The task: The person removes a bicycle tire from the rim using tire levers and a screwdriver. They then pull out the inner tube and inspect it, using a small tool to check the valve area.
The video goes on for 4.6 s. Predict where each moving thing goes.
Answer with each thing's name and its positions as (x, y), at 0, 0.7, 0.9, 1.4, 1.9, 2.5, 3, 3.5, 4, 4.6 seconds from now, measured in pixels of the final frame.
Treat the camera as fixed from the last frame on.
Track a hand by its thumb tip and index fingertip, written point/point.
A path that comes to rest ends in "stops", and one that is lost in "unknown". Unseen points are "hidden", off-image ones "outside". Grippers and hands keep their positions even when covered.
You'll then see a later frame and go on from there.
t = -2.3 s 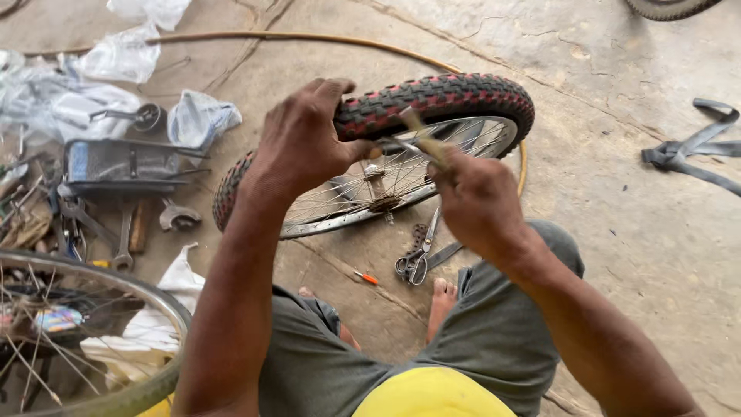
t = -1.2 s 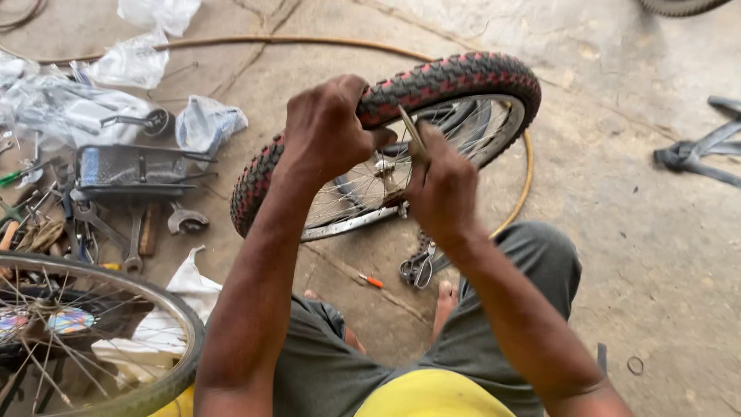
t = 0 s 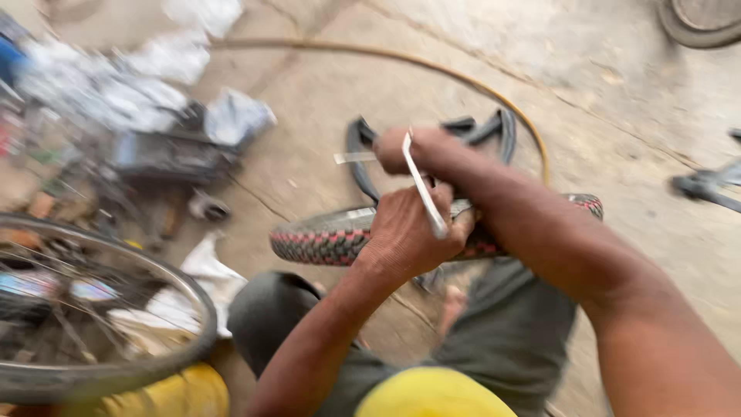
bicycle wheel with red and black tire: (438, 232) (404, 176) (403, 168) (412, 156) (434, 154) (432, 152) (420, 144) (425, 147) stops
bent metal tire lever: (425, 188) (369, 128) (353, 111) hidden hidden hidden hidden hidden hidden hidden
flat metal tire lever: (359, 158) (444, 71) (415, 269) hidden hidden (388, 213) (376, 233) (421, 278) (499, 134) (461, 141)
left hand: (466, 214)/(444, 208) (400, 92)/(384, 100) (378, 78)/(361, 88) (426, 63)/(407, 71) (462, 58)/(449, 71) (449, 126)/(422, 84) (412, 128)/(377, 75) (431, 134)/(378, 123) (446, 134)/(388, 126) (442, 137)/(408, 113)
right hand: (398, 157)/(394, 161) (454, 84)/(457, 87) (433, 219)/(413, 211) (382, 187)/(387, 195) (382, 181)/(395, 189) (384, 233)/(375, 232) (373, 239)/(372, 235) (425, 278)/(422, 275) (525, 165)/(516, 152) (470, 162)/(473, 143)

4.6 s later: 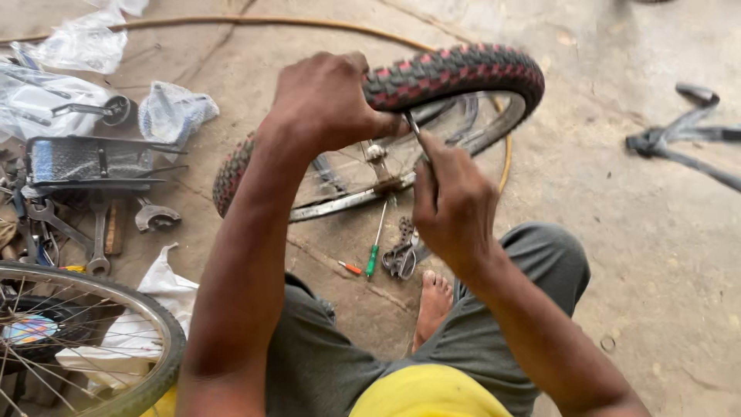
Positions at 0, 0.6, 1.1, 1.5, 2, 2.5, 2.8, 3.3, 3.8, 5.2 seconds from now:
bicycle wheel with red and black tire: (382, 137) (384, 125) (381, 139) (376, 151) (391, 169) (356, 156) (360, 159) (359, 161) (364, 137) (373, 113)
bent metal tire lever: hidden (397, 62) (368, 78) (345, 91) (318, 106) (295, 41) (299, 53) hidden hidden outside
flat metal tire lever: (417, 133) (412, 102) (390, 99) (376, 98) hidden hidden hidden hidden hidden hidden
green-handled screwdriver: (376, 246) (376, 246) (376, 246) (376, 246) (376, 246) (376, 246) (376, 246) (376, 246) (374, 244) (560, 98)
left hand: (396, 128)/(355, 103) (387, 98)/(384, 80) (405, 140)/(382, 112) (387, 147)/(342, 144) (389, 108)/(367, 118) (314, 70)/(310, 80) (316, 88)/(313, 98) (305, 87)/(298, 96) (319, 73)/(307, 88) (356, 21)/(346, 34)
right hand: (428, 156)/(429, 134) (423, 100)/(423, 100) outside (314, 50)/(324, 45) (272, 84)/(288, 82) outside/(390, 8) (342, 46)/(355, 50) (357, 218)/(349, 212) (354, 258)/(358, 250) (584, 126)/(580, 107)

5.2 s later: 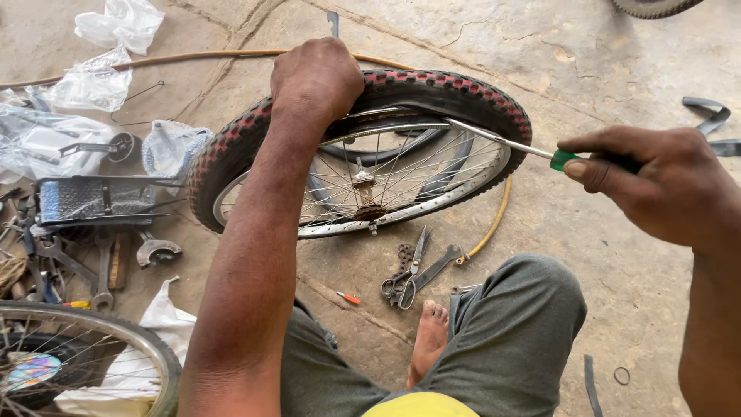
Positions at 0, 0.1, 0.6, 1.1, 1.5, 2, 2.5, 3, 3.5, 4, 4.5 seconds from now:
bicycle wheel with red and black tire: (361, 156) (362, 150) (358, 147) (356, 154) (356, 156) (356, 162) (353, 159) (352, 188) (340, 197) (344, 200) (333, 198)
bent metal tire lever: (333, 27) (337, 22) (327, 26) (317, 34) (315, 37) (311, 45) (308, 33) (320, 98) (317, 118) hidden hidden
green-handled screwdriver: (544, 154) (537, 151) (519, 145) (547, 147) (517, 174) (555, 168) (423, 243) (346, 287) stops
left hand: (339, 69)/(331, 81) (345, 67)/(333, 77) (339, 64)/(329, 66) (329, 76)/(313, 84) (327, 78)/(314, 81) (324, 90)/(308, 98) (320, 72)/(317, 89) (340, 105)/(328, 106) (357, 124)/(297, 66) (393, 172)/(364, 154) (377, 171)/(363, 170)
right hand: (575, 173)/(570, 152) (564, 171)/(553, 149) (539, 170)/(535, 154) (579, 161)/(566, 153) (529, 205)/(533, 187) (584, 188)/(571, 180) (418, 253)/(421, 239) (358, 87)/(386, 107) (348, 103)/(370, 117) (343, 111)/(382, 137) (341, 104)/(377, 124)

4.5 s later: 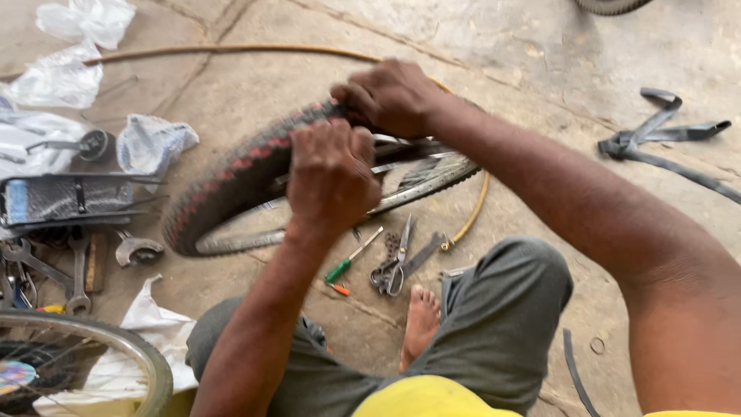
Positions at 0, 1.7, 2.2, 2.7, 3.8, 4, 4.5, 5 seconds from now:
bicycle wheel with red and black tire: (326, 180) (317, 150) (319, 151) (310, 142) (304, 126) (313, 115) (308, 108) (310, 103)
black inner tube: (419, 176) (419, 176) (419, 176) (401, 203) (429, 183) (431, 163) (452, 149) (420, 144)
right hand: (333, 86)/(367, 107) (426, 167)/(431, 109) (375, 153)/(406, 94) (344, 127)/(360, 73) (320, 172)/(353, 103) (322, 159)/(360, 98) (318, 142)/(354, 94) (334, 190)/(372, 134)

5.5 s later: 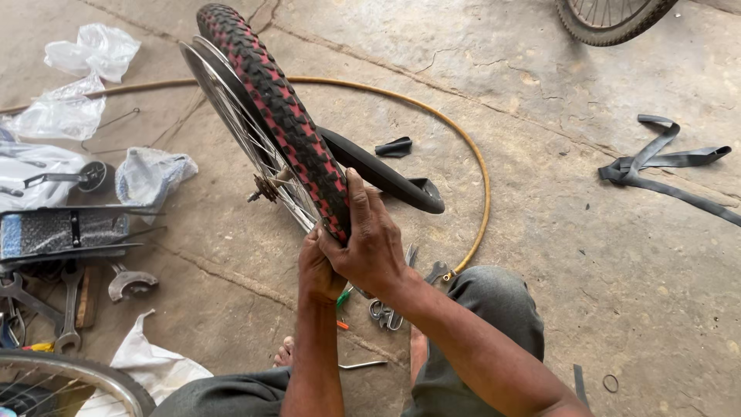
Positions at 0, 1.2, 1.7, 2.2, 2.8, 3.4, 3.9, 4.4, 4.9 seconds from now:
bicycle wheel with red and black tire: (274, 145) (316, 166) (320, 177) (331, 175) (372, 167) (342, 169) (309, 179) (246, 189) (250, 184)
black inner tube: (388, 180) (342, 224) (336, 225) (336, 212) (355, 189) (434, 150) (386, 175) (298, 202) (295, 205)
left hand: (328, 222)/(342, 213) (377, 217)/(385, 205) (382, 206)/(401, 198) (413, 223)/(414, 201) (454, 218)/(455, 197) (418, 220)/(367, 200) (290, 195)/(233, 185) (191, 204)/(129, 193) (205, 203)/(137, 188)
right hand: (324, 229)/(357, 168) (386, 218)/(396, 144) (408, 192)/(406, 146) (411, 180)/(426, 143) (480, 172)/(478, 154) (426, 171)/(396, 157) (261, 230)/(253, 231) (200, 239)/(199, 228) (206, 253)/(203, 251)

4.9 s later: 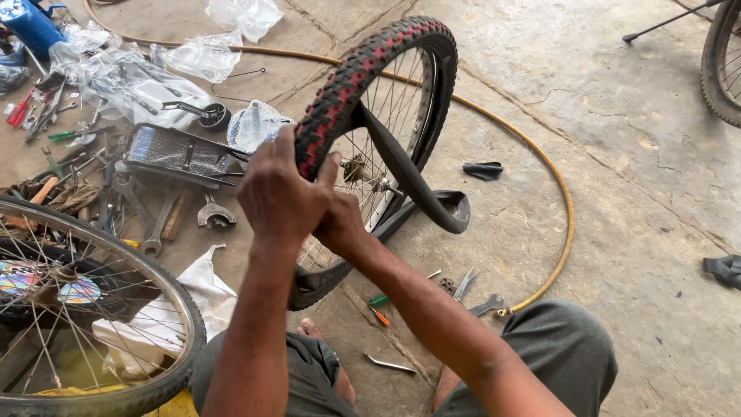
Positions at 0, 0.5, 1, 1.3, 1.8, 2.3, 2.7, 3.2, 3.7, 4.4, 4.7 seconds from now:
bicycle wheel with red and black tire: (368, 156) (362, 166) (334, 174) (334, 176) (345, 159) (362, 161) (362, 163) (358, 161) (359, 158) (422, 191) (432, 211)
black inner tube: (415, 185) (410, 170) (336, 262) (322, 251) (338, 251) (354, 250) (359, 259) (365, 260) (382, 256) (473, 233) (468, 240)
left hand: (334, 159)/(286, 128) (296, 179)/(257, 161) (204, 205)/(185, 182) (202, 213)/(182, 194) (271, 175)/(228, 161) (307, 187)/(259, 169) (306, 186)/(260, 171) (307, 180)/(266, 176) (320, 184)/(278, 167) (366, 226)/(360, 224) (358, 259)/(361, 270)
right hand: (304, 206)/(303, 203) (290, 210)/(287, 198) (233, 228)/(224, 218) (220, 225)/(208, 225) (263, 197)/(257, 195) (297, 200)/(276, 196) (295, 200)/(273, 201) (302, 199)/(281, 200) (320, 194)/(299, 194) (379, 228)/(371, 230) (372, 275)/(367, 271)

